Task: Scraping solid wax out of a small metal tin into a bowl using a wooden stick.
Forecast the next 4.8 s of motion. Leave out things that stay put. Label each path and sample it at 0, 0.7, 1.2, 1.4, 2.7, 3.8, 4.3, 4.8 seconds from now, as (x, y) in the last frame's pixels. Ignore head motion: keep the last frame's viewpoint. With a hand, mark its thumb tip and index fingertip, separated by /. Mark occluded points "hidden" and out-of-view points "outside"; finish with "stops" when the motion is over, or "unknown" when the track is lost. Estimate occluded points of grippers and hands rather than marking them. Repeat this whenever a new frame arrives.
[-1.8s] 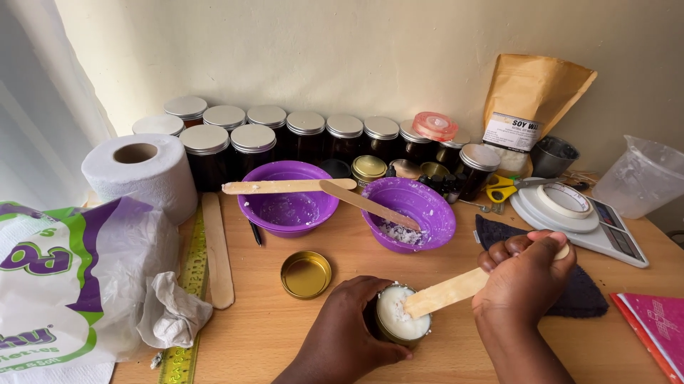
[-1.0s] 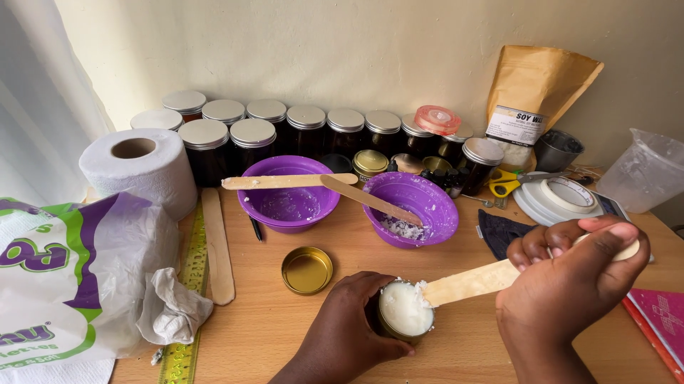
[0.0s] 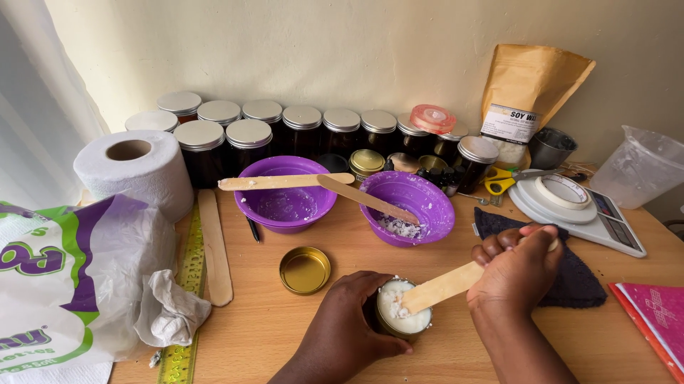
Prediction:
wide flat wooden stick: (477, 273) (468, 277) (467, 278) (470, 276) (488, 268) (511, 264) (505, 265) (485, 267)
right hand: (544, 232)/(527, 236) (529, 241)/(513, 241) (529, 240)/(514, 240) (524, 241)/(518, 241) (559, 228)/(541, 229) (601, 216)/(575, 220) (605, 215)/(566, 228) (571, 219)/(540, 231)

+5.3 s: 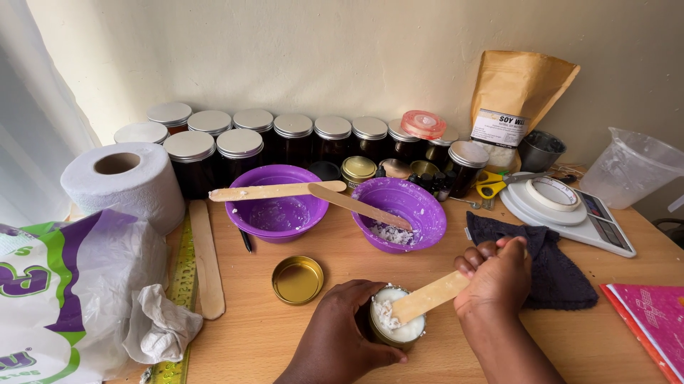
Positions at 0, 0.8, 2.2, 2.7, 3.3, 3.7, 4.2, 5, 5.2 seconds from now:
wide flat wooden stick: (457, 282) (505, 275) (511, 274) (505, 273) (473, 277) (501, 273) (466, 262) (480, 252) (478, 252)
left hand: (408, 363)/(397, 296) (407, 366)/(398, 299) (404, 361)/(394, 297) (409, 368)/(398, 299) (410, 370)/(401, 298) (407, 366)/(388, 288) (407, 362)/(389, 281) (403, 350)/(362, 249) (395, 344)/(368, 249)
right hand: (510, 243)/(502, 247) (599, 221)/(561, 235) (603, 220)/(567, 233) (594, 221)/(564, 230) (535, 231)/(517, 240) (591, 214)/(555, 232) (495, 209)/(442, 237) (483, 215)/(443, 239) (479, 217)/(441, 240)

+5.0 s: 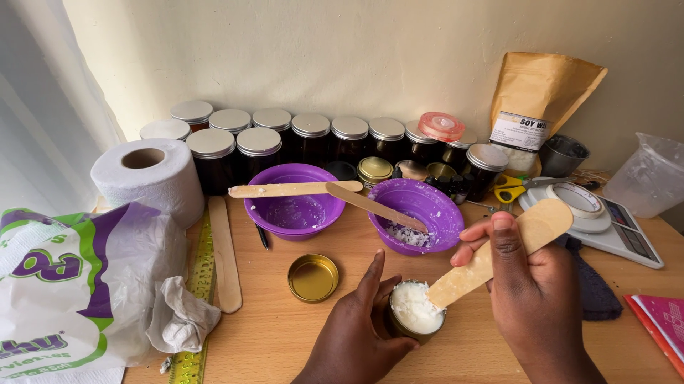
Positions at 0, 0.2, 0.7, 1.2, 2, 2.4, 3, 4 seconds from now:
wide flat wooden stick: (499, 254) (498, 254) (499, 258) (475, 286) (483, 271) (474, 263) (481, 267) (475, 267)
left hand: (417, 350)/(377, 248) (409, 344)/(384, 248) (423, 355)/(376, 251) (419, 348)/(390, 261) (419, 349)/(386, 273) (419, 347)/(393, 291) (423, 355)/(393, 276) (414, 349)/(387, 265)
right hand: (504, 217)/(461, 240) (500, 219)/(460, 241) (495, 231)/(463, 255) (451, 302)/(422, 289) (441, 251)/(427, 278) (445, 242)/(419, 273) (451, 247)/(434, 280) (445, 242)/(426, 273)

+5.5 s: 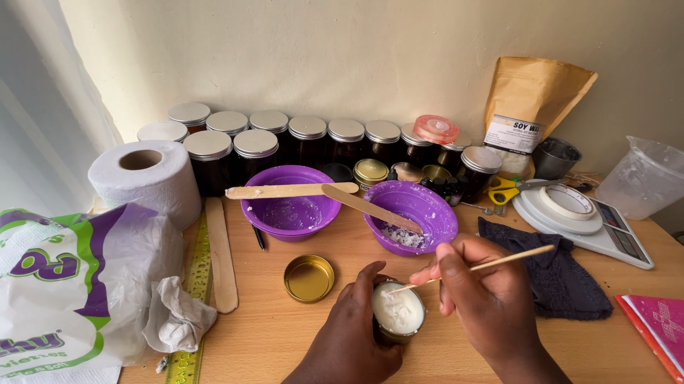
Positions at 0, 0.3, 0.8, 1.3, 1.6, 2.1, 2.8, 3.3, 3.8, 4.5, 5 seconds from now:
wide flat wooden stick: (471, 270) (462, 282) (472, 245) (497, 253) (496, 254) (495, 254) (490, 256) (484, 257) (469, 264) (502, 260) (497, 257)
right hand: (442, 247)/(434, 287) (430, 269)/(439, 305) (491, 226)/(454, 218) (548, 213)/(525, 213) (538, 211)/(530, 214) (542, 209)/(533, 217) (541, 213)/(526, 222) (535, 216)/(522, 226) (518, 223)/(499, 231) (547, 220)/(536, 228) (543, 214)/(531, 223)

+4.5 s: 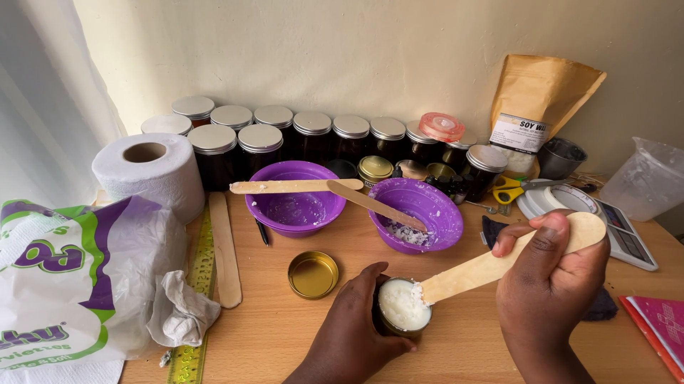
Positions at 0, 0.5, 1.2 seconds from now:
wide flat wooden stick: (511, 260) (504, 256) (487, 261)
right hand: (558, 220)/(546, 228) (553, 214)/(540, 222) (537, 220)/(520, 229)

